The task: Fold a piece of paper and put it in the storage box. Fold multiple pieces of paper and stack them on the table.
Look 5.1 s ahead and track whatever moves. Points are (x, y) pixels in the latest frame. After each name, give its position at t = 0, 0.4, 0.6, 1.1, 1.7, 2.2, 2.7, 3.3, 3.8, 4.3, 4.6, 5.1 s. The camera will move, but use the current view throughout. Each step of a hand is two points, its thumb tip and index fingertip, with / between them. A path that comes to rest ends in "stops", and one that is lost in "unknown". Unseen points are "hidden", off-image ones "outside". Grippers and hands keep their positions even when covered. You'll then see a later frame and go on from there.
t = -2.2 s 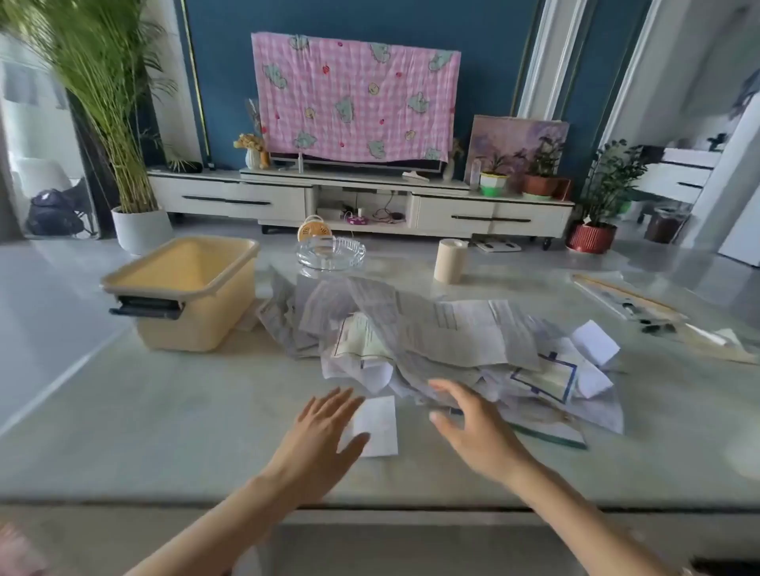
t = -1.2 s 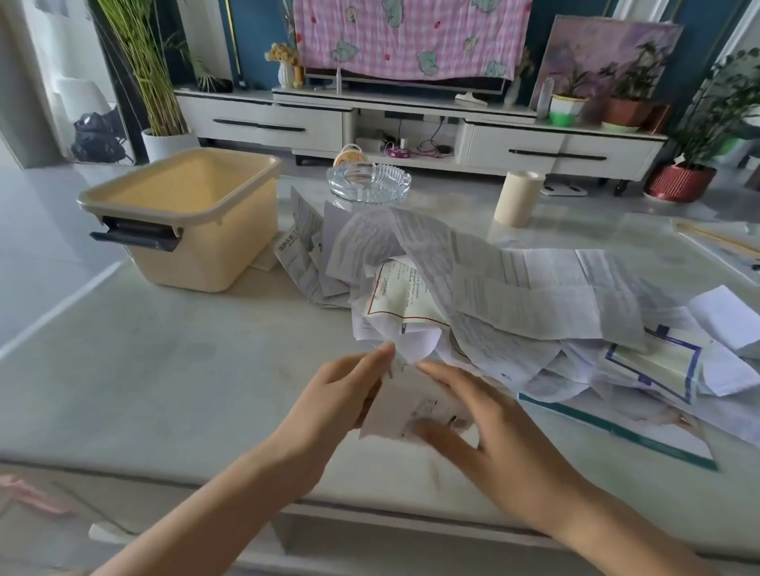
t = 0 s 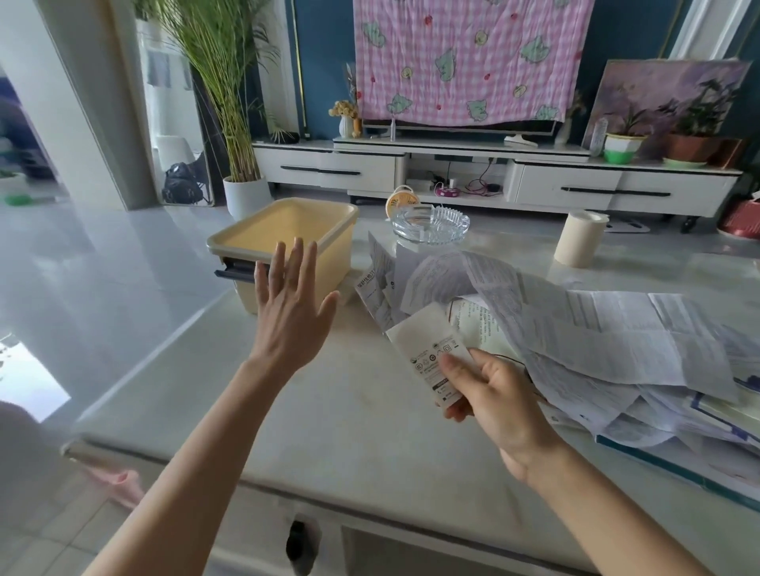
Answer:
small white printed paper: (432, 353) (386, 327) (373, 290) (227, 275) (230, 317) hidden hidden hidden hidden hidden hidden hidden
yellow plastic storage box: (291, 243) (287, 246) (272, 274) (227, 316) (247, 312) (250, 285) stops
long grayish printed leaflet: (623, 336) (623, 336) (623, 336) (623, 336) (623, 336) (623, 336) (623, 336) (578, 332) (480, 368) (555, 318) (547, 328) (562, 336)
left hand: (333, 288)/(305, 239) (309, 253)/(300, 254) (289, 297)/(279, 299) (274, 360)/(274, 373) (263, 341)/(266, 342) (288, 297)/(285, 295) (494, 388)/(504, 373) (463, 347)/(493, 366) (479, 368)/(510, 369) (467, 359)/(479, 347) (478, 373)/(494, 357) (473, 374)/(497, 366)
right hand: (436, 355)/(428, 369) (398, 330)/(386, 342) (396, 295)/(380, 297) (271, 252)/(263, 256) (297, 231)/(277, 230) (677, 342)/(655, 326) (562, 372)/(545, 364) (540, 446)/(544, 351) (574, 402)/(549, 384) (675, 326)/(682, 304) (674, 325)/(672, 313) (537, 397)/(543, 343)

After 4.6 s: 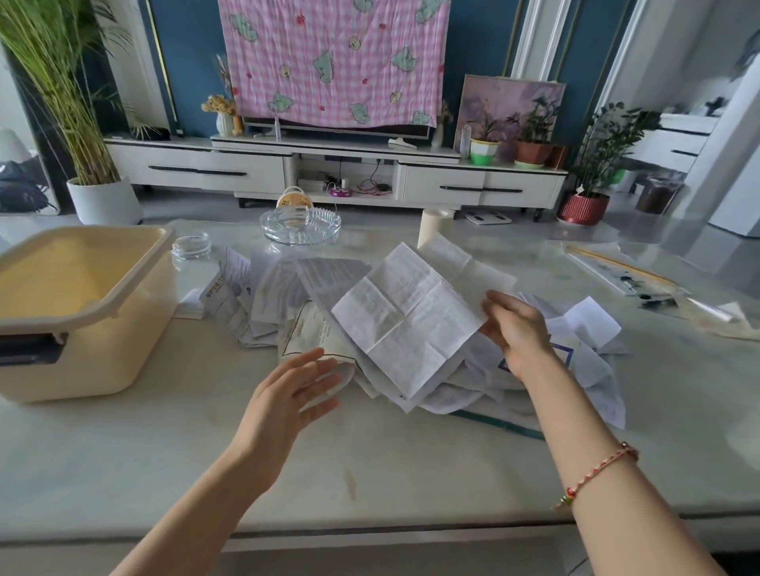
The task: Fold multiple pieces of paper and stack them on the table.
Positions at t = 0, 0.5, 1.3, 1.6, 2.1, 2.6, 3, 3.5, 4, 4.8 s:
long grayish printed leaflet: (410, 315) (414, 320) (354, 340) (338, 372) (347, 409) (354, 480) (352, 494) (344, 513) (244, 451) (250, 437)
left hand: (314, 368)/(330, 350) (308, 370)/(331, 358) (329, 357)/(367, 396) (283, 386)/(304, 379) (274, 443)/(284, 432) (282, 384)/(273, 353) (294, 384)/(297, 392) (297, 421)/(266, 447) (99, 427)/(98, 462) (75, 430)/(80, 457)
right hand: (481, 301)/(484, 291) (374, 380)/(380, 331) (323, 445)/(301, 409) (366, 395)/(359, 439) (433, 382)/(430, 380) (374, 409)/(362, 402) (357, 393)/(351, 397) (304, 431)/(311, 429) (361, 403)/(365, 387) (281, 524)/(330, 433)

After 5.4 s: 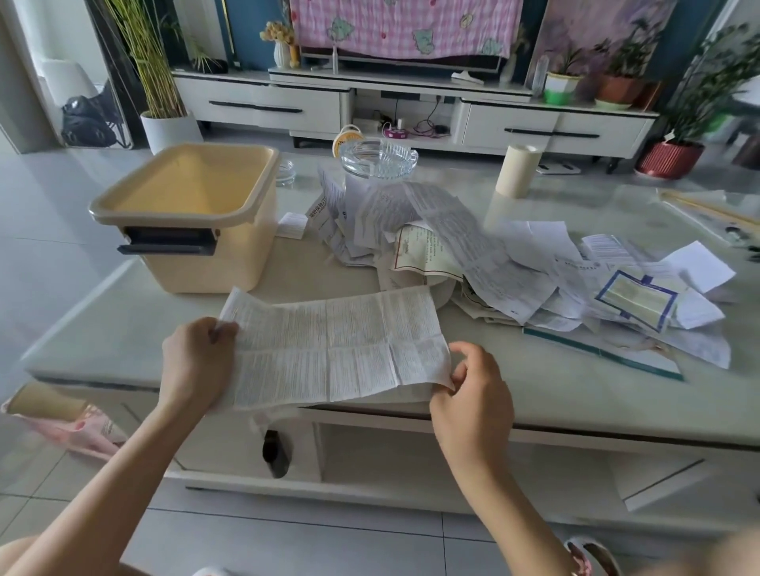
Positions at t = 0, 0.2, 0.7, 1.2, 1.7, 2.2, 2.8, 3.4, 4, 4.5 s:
long grayish printed leaflet: (332, 350) (322, 353) (322, 362) (318, 361) (321, 357) (313, 399) (430, 348) (452, 333) (460, 400) (435, 355)
left hand: (223, 320)/(220, 352) (219, 324)/(212, 359) (214, 327)/(204, 361) (216, 328)/(208, 359) (230, 324)/(230, 344) (227, 311)/(227, 338) (273, 236)/(367, 276) (391, 316)/(410, 309) (417, 326)/(427, 337) (393, 289)/(398, 296)
right hand: (445, 393)/(445, 351) (454, 412)/(430, 341) (330, 360)/(345, 316) (390, 356)/(414, 306) (418, 339)/(413, 307) (437, 354)/(437, 297) (450, 320)/(426, 314) (481, 324)/(462, 315) (479, 328)/(466, 326) (471, 342)/(452, 334)

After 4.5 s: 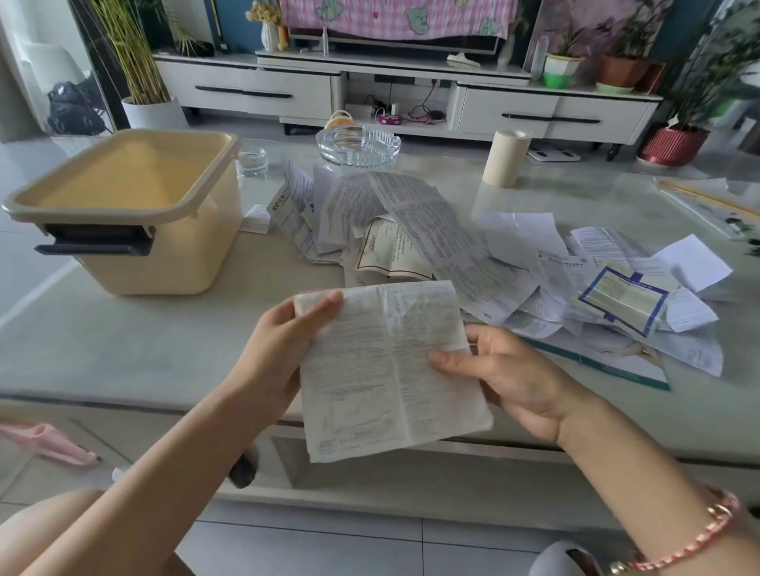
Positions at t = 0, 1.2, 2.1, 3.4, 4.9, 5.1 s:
long grayish printed leaflet: (389, 368) (386, 306) (407, 438) (405, 362) (393, 304) (327, 279)
left hand: (342, 294)/(351, 300) (367, 313)/(379, 302) (411, 399)/(407, 421) (367, 303)/(367, 346) (351, 234)/(356, 288) (262, 219)/(272, 279)
right hand: (427, 355)/(413, 342) (471, 302)/(462, 299) (450, 377)/(440, 393) (373, 348)/(401, 324) (465, 249)/(423, 301) (335, 259)/(335, 276)

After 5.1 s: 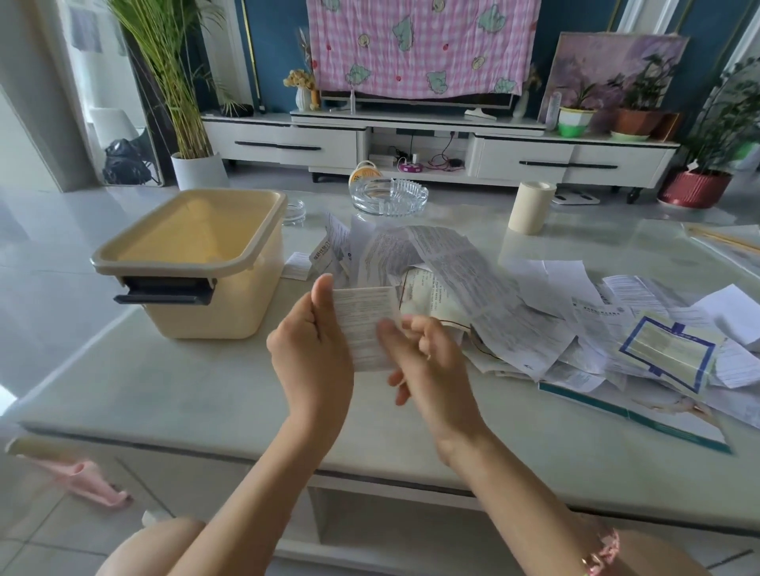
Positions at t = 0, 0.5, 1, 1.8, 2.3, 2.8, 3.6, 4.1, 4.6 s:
long grayish printed leaflet: (366, 327) (332, 339) (283, 364) stops
white printed leaflet: (487, 299) (487, 299) (487, 299) (463, 249) (452, 237) (475, 344) (502, 366) (493, 367) (514, 426)
left hand: (319, 277)/(327, 333) (242, 283)/(229, 259) (327, 335)/(343, 320) (456, 255)/(441, 189) (398, 166)/(437, 157) (463, 271)/(493, 269) (485, 313)/(497, 330) (471, 360)/(482, 364) (487, 392)/(490, 404)
right hand: (384, 313)/(381, 328) (337, 342)/(341, 339) (393, 309)/(402, 297) (481, 294)/(500, 241) (576, 285)/(575, 221) (566, 290)/(573, 265) (572, 317)/(559, 307) (554, 370)/(539, 360) (585, 402)/(583, 417)

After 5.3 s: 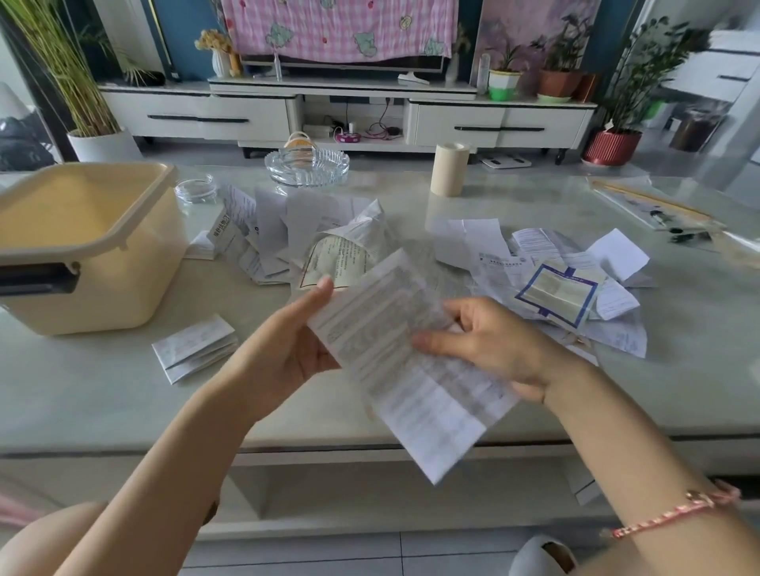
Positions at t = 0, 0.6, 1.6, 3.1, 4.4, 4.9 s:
white printed leaflet: (412, 360) (385, 319) (381, 378) (379, 368) (345, 363) (184, 324)
left hand: (338, 283)/(380, 308) (370, 321)/(387, 326) (366, 315)/(374, 334) (373, 336)/(388, 332) (326, 329)/(343, 360) (146, 317)/(139, 309)
right hand: (409, 344)/(400, 339) (398, 310)/(386, 303) (384, 361)/(384, 349) (378, 338)/(393, 318) (347, 297)/(368, 329) (197, 298)/(212, 303)

